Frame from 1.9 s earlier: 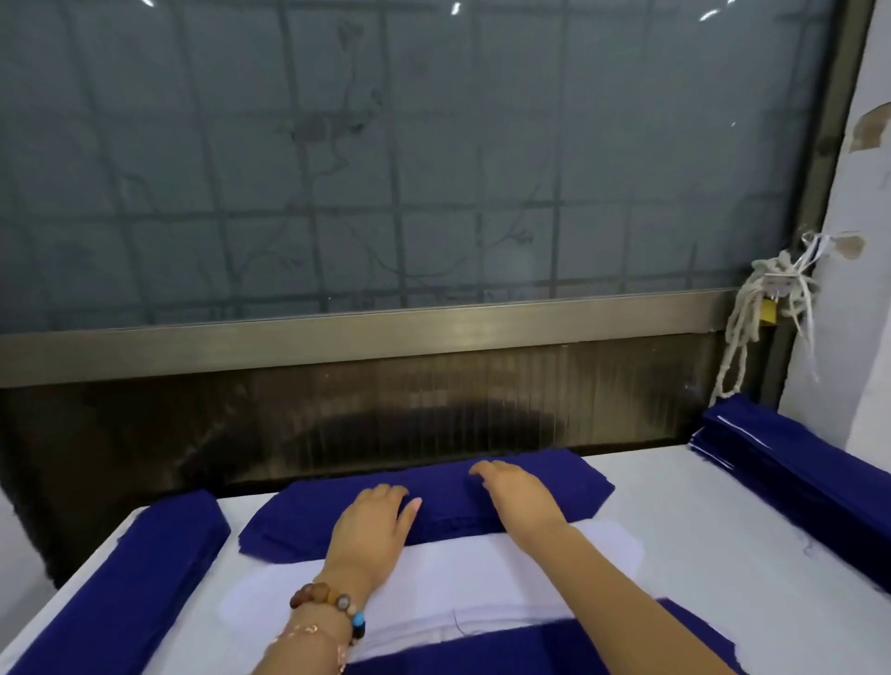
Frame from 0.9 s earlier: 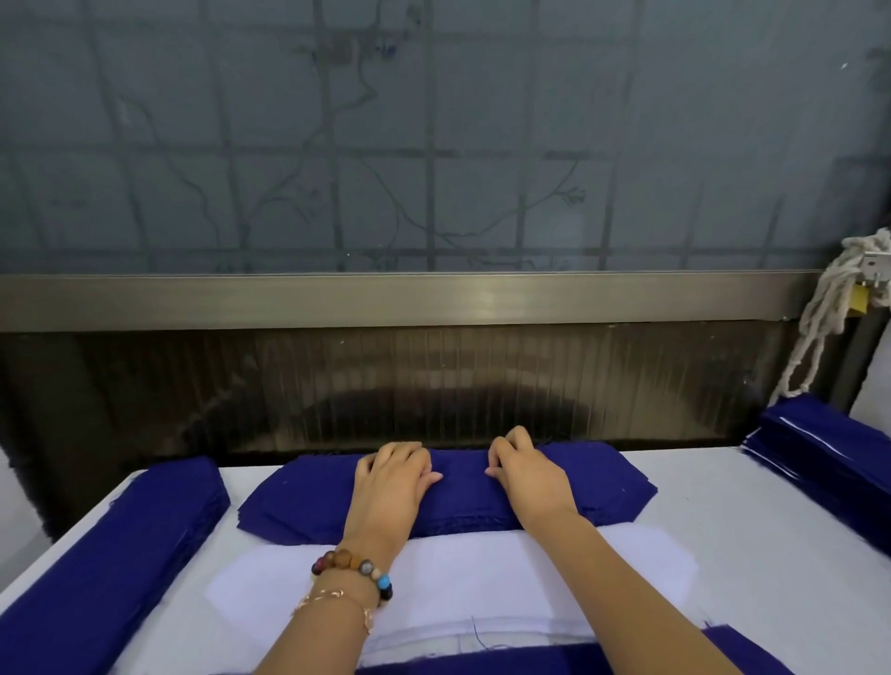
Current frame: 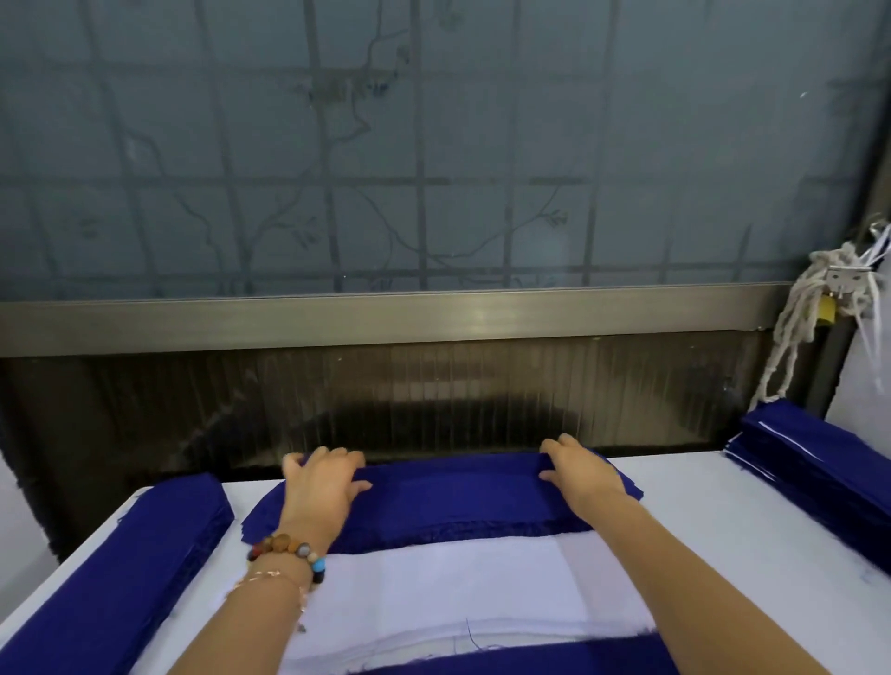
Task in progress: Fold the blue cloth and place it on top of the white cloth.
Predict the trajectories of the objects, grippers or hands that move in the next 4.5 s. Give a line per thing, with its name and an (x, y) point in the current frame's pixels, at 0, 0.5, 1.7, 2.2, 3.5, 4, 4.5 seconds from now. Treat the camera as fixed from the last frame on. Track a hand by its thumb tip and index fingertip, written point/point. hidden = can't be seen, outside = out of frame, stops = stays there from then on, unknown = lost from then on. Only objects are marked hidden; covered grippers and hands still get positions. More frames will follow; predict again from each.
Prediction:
blue cloth piece: (452, 491) (451, 483) outside outside outside outside outside
left hand: (365, 470)/(367, 463) (291, 466)/(276, 457) outside outside outside (358, 607)/(353, 619) (451, 546)/(444, 544)
right hand: (542, 465)/(540, 448) (614, 453)/(617, 446) (748, 672)/outside (755, 670)/outside outside (623, 600)/(605, 603) (487, 541)/(479, 527)

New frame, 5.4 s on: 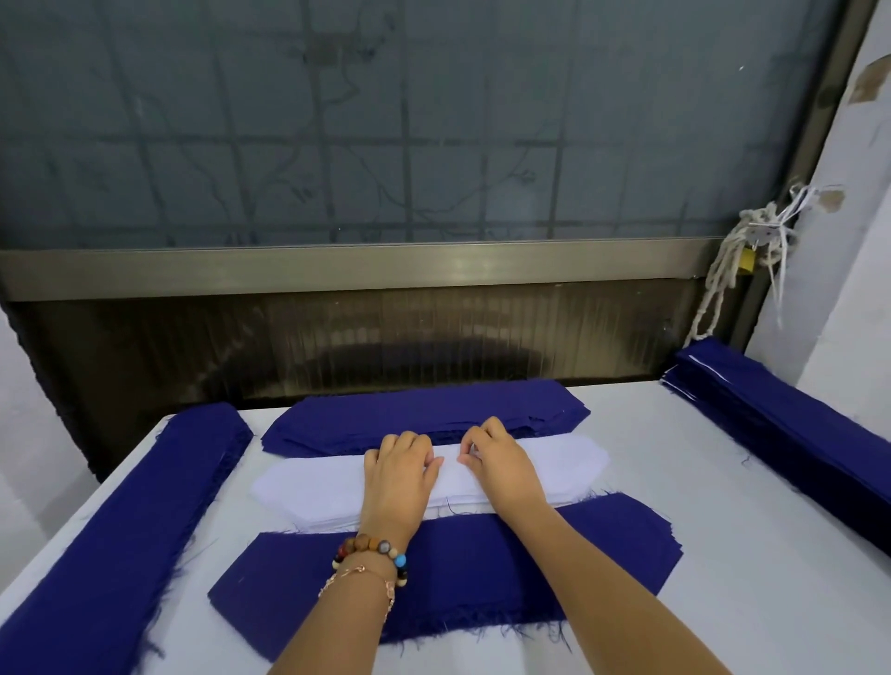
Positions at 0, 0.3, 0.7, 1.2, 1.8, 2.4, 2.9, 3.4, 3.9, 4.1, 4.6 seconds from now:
white cloth piece: (445, 477) (446, 476) (445, 472) (446, 474) (443, 466) (462, 542) (457, 546) (455, 552) stops
left hand: (438, 450)/(431, 456) (441, 452)/(433, 440) (428, 456)/(423, 446) (322, 463)/(318, 456) (289, 456)/(276, 457) (304, 532)/(281, 516) (251, 545)/(239, 521) (259, 556)/(255, 557) (257, 562)/(288, 551) (259, 567)/(300, 568) (274, 527)/(310, 554)
right hand: (463, 449)/(463, 443) (456, 443)/(455, 431) (461, 447)/(465, 431) (578, 444)/(569, 420) (604, 430)/(608, 417) (647, 505)/(646, 502) (644, 516)/(665, 541) (646, 525)/(652, 528) (660, 521)/(632, 513) (655, 529)/(621, 530) (648, 526)/(625, 532)

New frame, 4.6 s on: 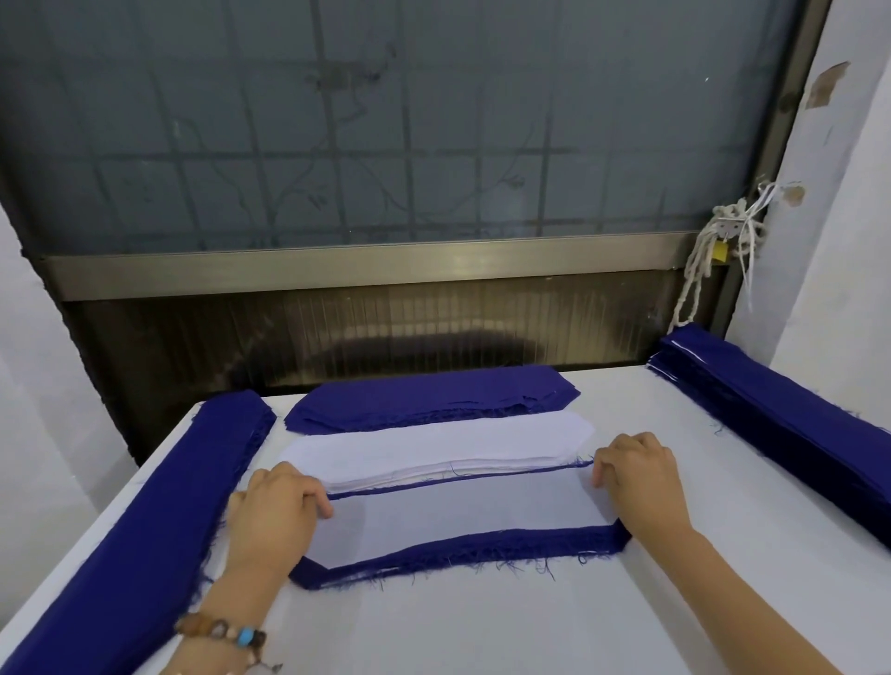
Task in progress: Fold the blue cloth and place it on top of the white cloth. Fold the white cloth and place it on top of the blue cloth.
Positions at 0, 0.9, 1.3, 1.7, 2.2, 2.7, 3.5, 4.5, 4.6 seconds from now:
left hand: (302, 487)/(334, 507) (442, 427)/(442, 411) (445, 422)/(442, 425) (442, 429)/(438, 404) (438, 421)/(435, 410) (433, 424)/(427, 416) (369, 436)/(374, 421) (310, 444)/(291, 446) (305, 441)/(296, 451)
right hand: (626, 484)/(604, 488) (460, 433)/(458, 414) (462, 426)/(459, 414) (458, 427)/(449, 412) (450, 436)/(453, 426) (454, 446)/(456, 431) (517, 411)/(524, 409) (563, 417)/(575, 415) (566, 415)/(575, 416)

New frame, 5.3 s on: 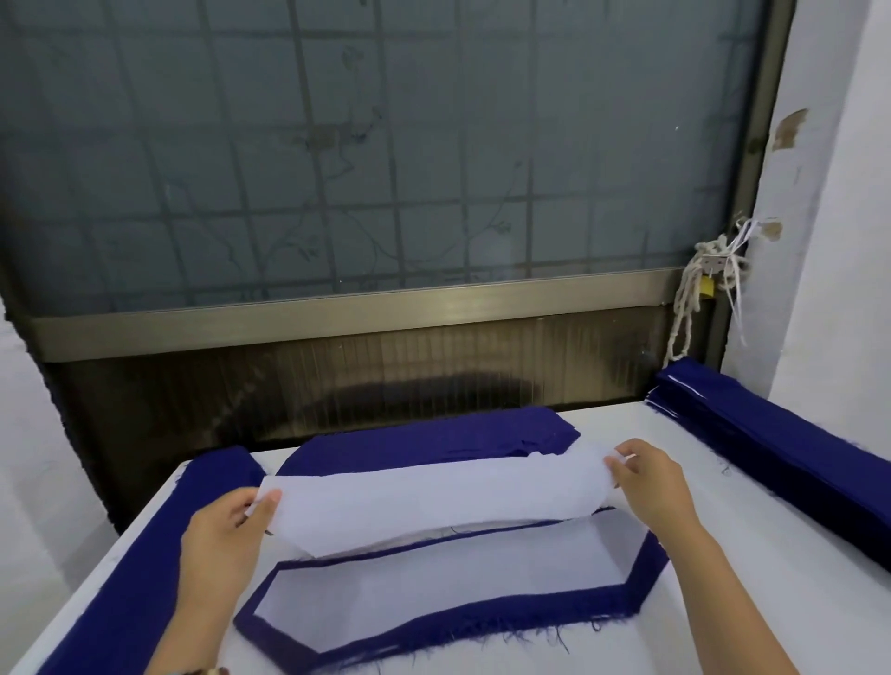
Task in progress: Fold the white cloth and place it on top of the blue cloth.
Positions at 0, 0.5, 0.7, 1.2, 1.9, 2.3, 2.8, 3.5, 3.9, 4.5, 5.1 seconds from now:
white cloth piece: (443, 498) (456, 566) (458, 570) (459, 569) (462, 567) (469, 561) stops
left hand: (275, 488)/(273, 505) (280, 566)/(275, 571) (280, 580)/(268, 557) (273, 590)/(279, 585) (318, 597)/(334, 594) (337, 559)/(319, 587) (382, 451)/(397, 428) (417, 430)/(411, 428) (420, 432)/(417, 421) (415, 429)/(408, 429) (323, 438)/(313, 440)
right hand: (609, 455)/(612, 455) (626, 511)/(627, 519) (620, 520)/(626, 514) (633, 531)/(624, 517) (622, 539)/(591, 548) (606, 520)/(587, 540) (487, 441)/(465, 423) (444, 428)/(446, 427) (446, 427)/(440, 415) (445, 430)/(436, 417) (540, 413)/(552, 410)

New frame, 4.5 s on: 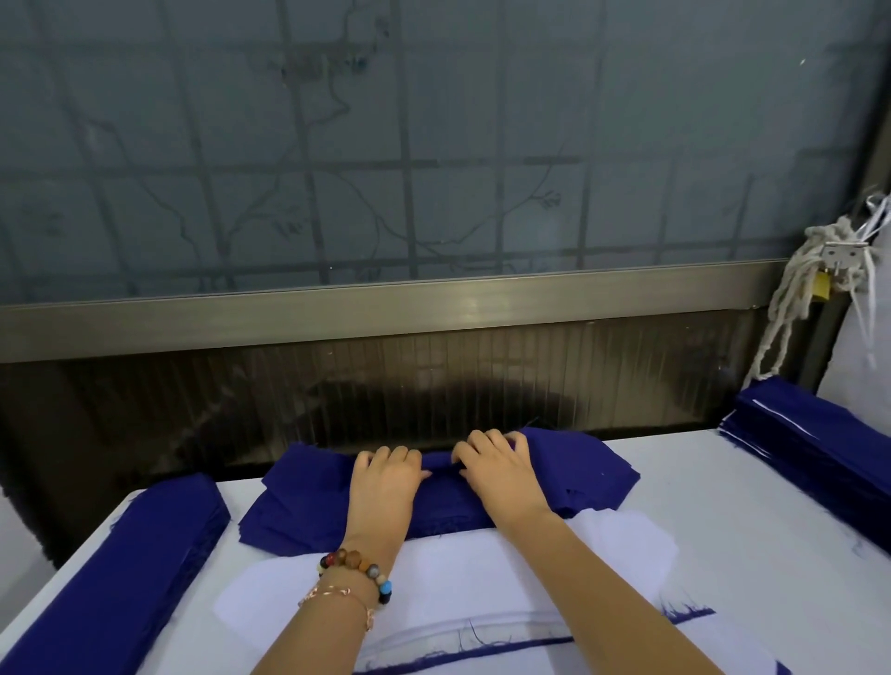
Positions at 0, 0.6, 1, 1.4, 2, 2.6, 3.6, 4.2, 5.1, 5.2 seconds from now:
blue cloth piece: (443, 475) (452, 482) (458, 476) (493, 654) outside outside outside (697, 638) stops
left hand: (425, 463)/(416, 461) (305, 473)/(293, 472) (267, 463)/(250, 465) (238, 607)/(178, 668) outside outside outside (389, 505)/(411, 477) (455, 463)/(457, 445) (451, 467)/(459, 454)
right hand: (464, 464)/(453, 446) (587, 445)/(602, 440) (623, 430)/(633, 419) (698, 540)/(698, 544) (740, 642)/(758, 669) (738, 647)/(747, 626) outside/(710, 671) (557, 490)/(529, 483) (482, 461)/(478, 446) (486, 462)/(478, 445)

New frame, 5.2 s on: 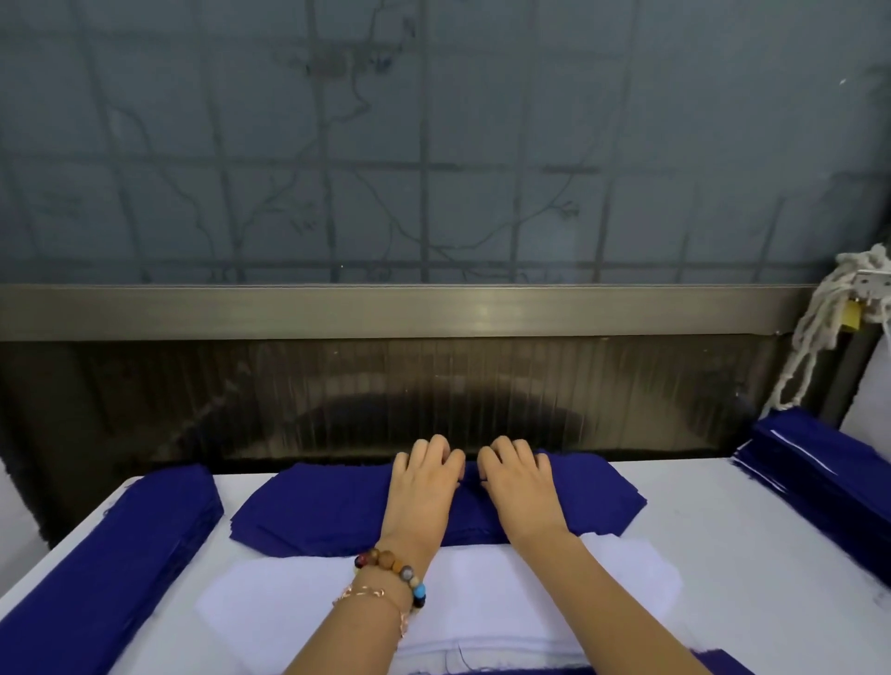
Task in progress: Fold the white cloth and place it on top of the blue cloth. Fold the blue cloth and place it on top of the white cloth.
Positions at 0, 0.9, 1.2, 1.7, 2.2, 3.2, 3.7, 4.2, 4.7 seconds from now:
blue cloth piece: (459, 493) (459, 484) (450, 488) (473, 621) outside outside outside outside outside
left hand: (451, 477)/(460, 464) (331, 459)/(331, 451) (265, 468)/(263, 475) (193, 602)/(174, 635) outside outside outside outside (367, 655)/outside
right hand: (487, 475)/(480, 456) (580, 441)/(582, 438) (634, 440)/(640, 444) (738, 551)/(743, 554) (722, 646)/(736, 642) outside/(742, 665) outside outside outside

